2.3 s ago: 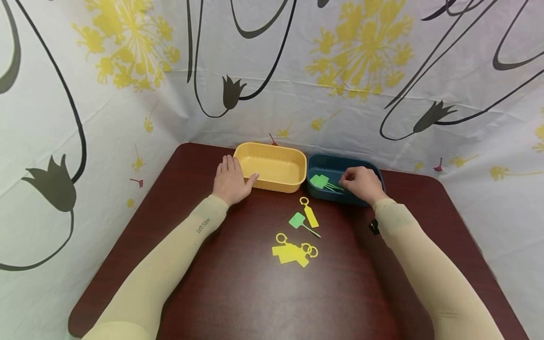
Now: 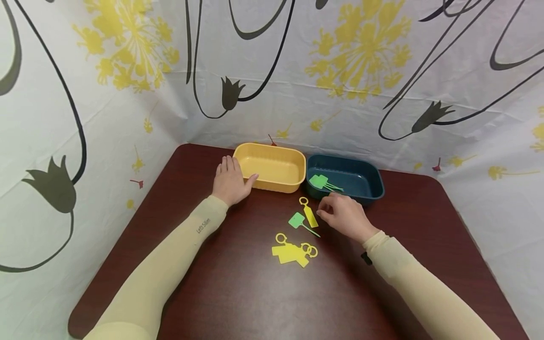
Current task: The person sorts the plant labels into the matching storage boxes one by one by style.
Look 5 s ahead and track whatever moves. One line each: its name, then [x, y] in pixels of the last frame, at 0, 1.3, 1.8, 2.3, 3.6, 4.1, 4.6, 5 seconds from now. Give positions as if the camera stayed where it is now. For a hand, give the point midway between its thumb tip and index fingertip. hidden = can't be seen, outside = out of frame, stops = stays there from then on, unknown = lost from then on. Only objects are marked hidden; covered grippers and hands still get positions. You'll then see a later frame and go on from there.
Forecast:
green T-shaped plant label: [301, 224] [300, 224] [299, 222] [300, 219] [324, 177] [331, 170] stops
right hand: [323, 213] [320, 238] [319, 236] [319, 231] [341, 197] [347, 188] [350, 182] [350, 182]

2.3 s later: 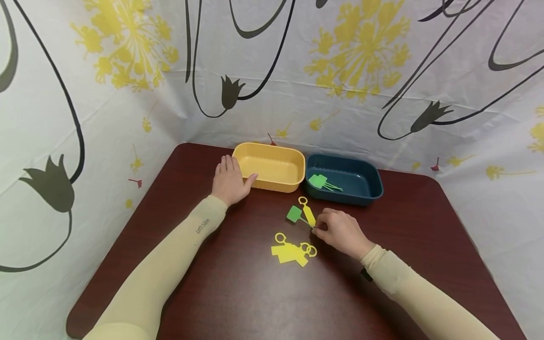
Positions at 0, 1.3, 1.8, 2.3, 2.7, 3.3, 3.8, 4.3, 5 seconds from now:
green T-shaped plant label: [299, 218] [324, 177] [331, 169] [334, 165] [334, 167] [335, 172] [335, 174] [336, 174] [332, 179]
right hand: [319, 231] [340, 196] [347, 187] stops

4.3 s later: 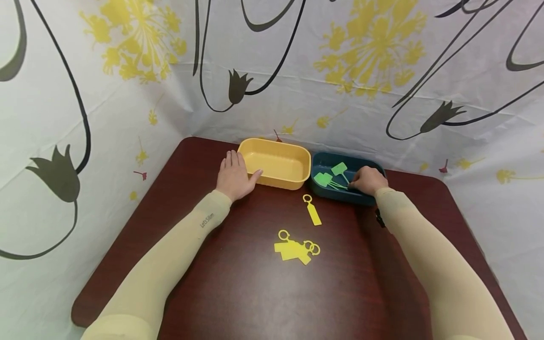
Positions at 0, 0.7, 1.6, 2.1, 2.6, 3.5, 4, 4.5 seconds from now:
left hand: [255, 161] [254, 161] [255, 161] [254, 161] [255, 160] [260, 162] [272, 176] [284, 196]
right hand: [355, 185] [353, 184] [351, 173] [343, 175] [338, 184] [365, 179] [371, 177] [373, 177]

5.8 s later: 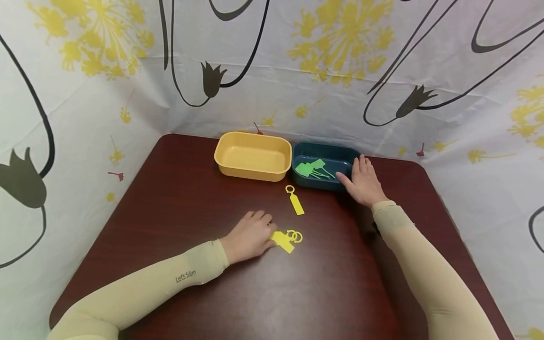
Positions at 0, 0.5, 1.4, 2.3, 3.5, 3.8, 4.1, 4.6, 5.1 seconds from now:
yellow ring plant tag: [280, 240] [280, 237] [279, 239] [275, 217] [261, 165] [256, 156] [255, 155] [252, 158] [250, 161]
left hand: [279, 239] [275, 234] [275, 236] [269, 218] [254, 168] [251, 159] [251, 156] [245, 155] [245, 157]

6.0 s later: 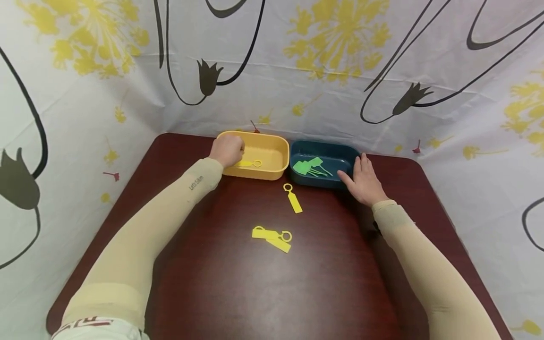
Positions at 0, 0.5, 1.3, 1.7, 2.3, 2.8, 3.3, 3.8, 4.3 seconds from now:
yellow ring plant tag: [270, 234] [270, 234] [270, 234] [270, 234] [273, 234] [273, 233] [276, 235] [277, 226] [275, 215]
left hand: [244, 152] [255, 155] [274, 206] [275, 225] [278, 234] [277, 233] [276, 234] [276, 227] [276, 217]

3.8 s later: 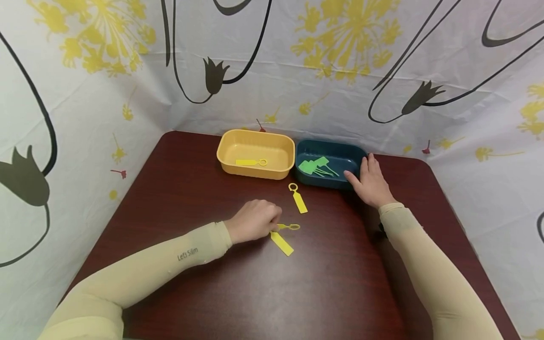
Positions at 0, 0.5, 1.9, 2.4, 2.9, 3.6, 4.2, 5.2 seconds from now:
yellow ring plant tag: [281, 227] [280, 215] [255, 149] [253, 153] stops
left hand: [281, 228] [281, 217] [256, 153] [253, 154] [249, 156] [246, 152] [247, 157] [253, 150]

